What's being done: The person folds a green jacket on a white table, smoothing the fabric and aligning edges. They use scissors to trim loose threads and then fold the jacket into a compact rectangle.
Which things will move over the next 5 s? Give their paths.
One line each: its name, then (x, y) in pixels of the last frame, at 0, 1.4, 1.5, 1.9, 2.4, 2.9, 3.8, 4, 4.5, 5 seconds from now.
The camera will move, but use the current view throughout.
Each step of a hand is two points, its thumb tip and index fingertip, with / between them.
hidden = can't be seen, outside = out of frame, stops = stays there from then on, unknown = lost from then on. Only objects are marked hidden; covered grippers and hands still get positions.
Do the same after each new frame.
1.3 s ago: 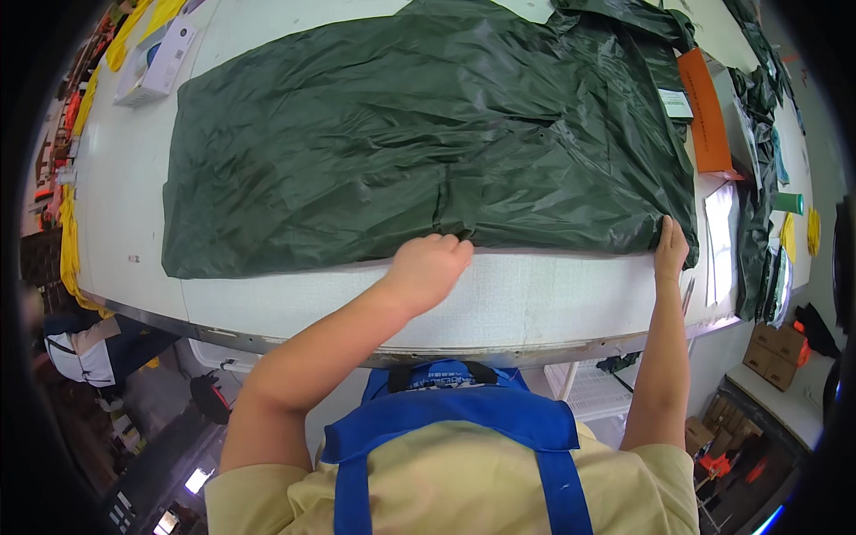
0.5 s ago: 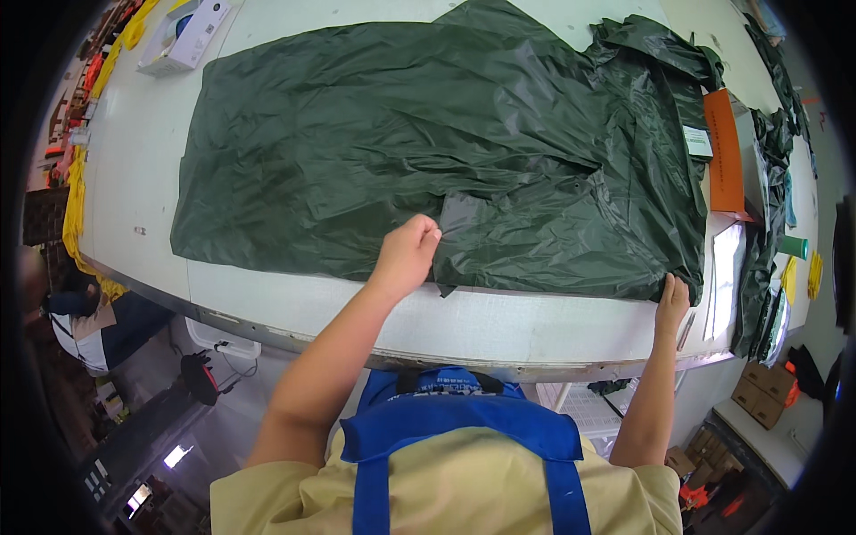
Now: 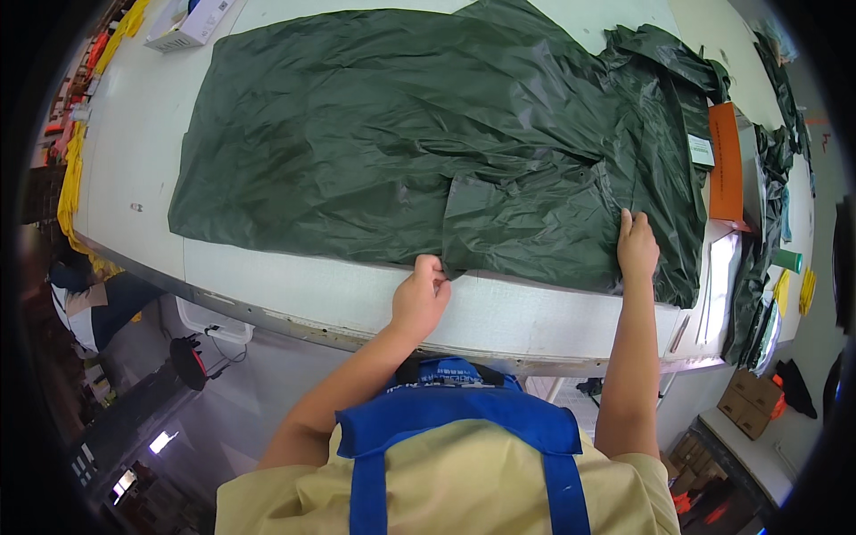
dark green rain jacket: (441, 158) (376, 194) (375, 190) (417, 171) (471, 177) (496, 153) (494, 194) (480, 197) (499, 187) (422, 179)
left hand: (449, 284)/(434, 266) (251, 211)/(228, 193) (254, 196)/(232, 178) (263, 114)/(251, 99) (597, 153)/(609, 119) (603, 144)/(604, 115) (356, 124)/(353, 119) (524, 90)/(508, 76) (584, 92)/(581, 75) (347, 133)/(327, 134)
right hand: (627, 213)/(633, 223) (584, 220)/(590, 221) (585, 221)/(590, 222) (578, 232)/(585, 228) (694, 91)/(690, 99) (661, 90)/(660, 75) (675, 222)/(686, 198) (680, 221)/(682, 209) (666, 214)/(668, 205) (551, 153)/(560, 118)

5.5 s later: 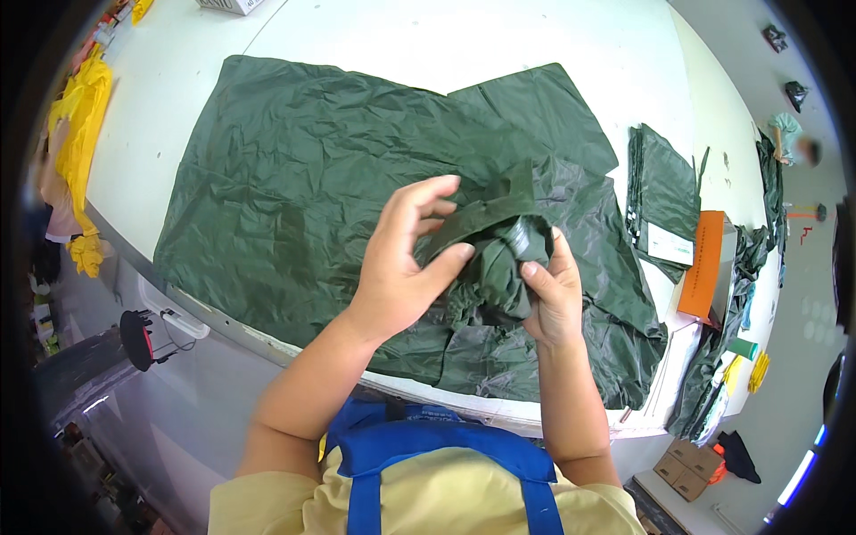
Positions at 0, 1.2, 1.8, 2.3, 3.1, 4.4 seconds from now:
dark green rain jacket: (415, 234) (462, 238) (421, 238) (422, 219) (428, 230) (465, 342)
left hand: (456, 247)/(451, 190) (489, 292)/(485, 264) (288, 132)/(285, 129) (322, 140)/(319, 146) (363, 92)/(373, 88) (295, 339)/(280, 330)
right hand: (519, 264)/(528, 228) (566, 270)/(585, 289) (575, 209)/(597, 186) unknown

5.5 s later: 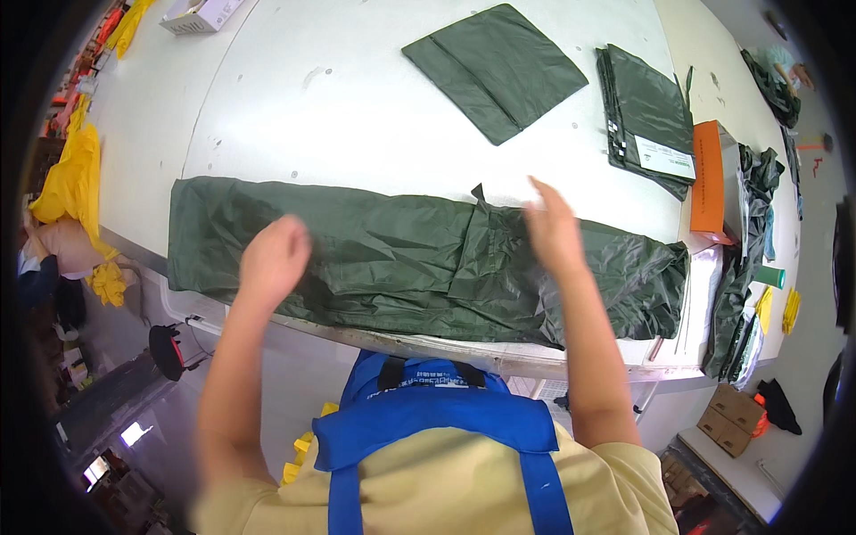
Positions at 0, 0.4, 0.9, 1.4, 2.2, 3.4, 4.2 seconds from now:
dark green rain jacket: (435, 265) (441, 268) (400, 256) (364, 242) (381, 255) (608, 258) (564, 277)
left hand: (309, 249)/(301, 238) (477, 187)/(479, 175) (375, 276)/(366, 238) (220, 269)/(210, 286) (210, 274)/(213, 281) (645, 369)/(681, 336) (428, 331)/(424, 295)
right hand: (526, 208)/(531, 186) (616, 220)/(621, 234) (441, 269)/(459, 225) unknown

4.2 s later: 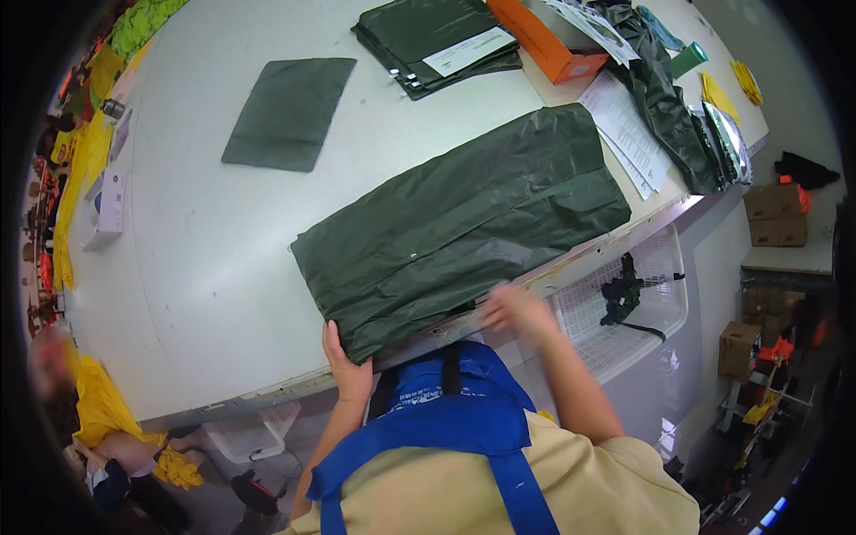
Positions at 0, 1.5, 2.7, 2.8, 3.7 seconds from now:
dark green rain jacket: (461, 221) (448, 239) (479, 235) (492, 226) (487, 206)
left hand: (369, 345)/(332, 319) (311, 247)/(294, 248) (519, 192)/(528, 161) (516, 199)/(527, 170) (532, 215)/(543, 200)
right hand: (503, 290)/(492, 301) (582, 229)/(583, 221) (577, 240)/(605, 246) (572, 240)/(597, 238) (578, 208)/(593, 182)

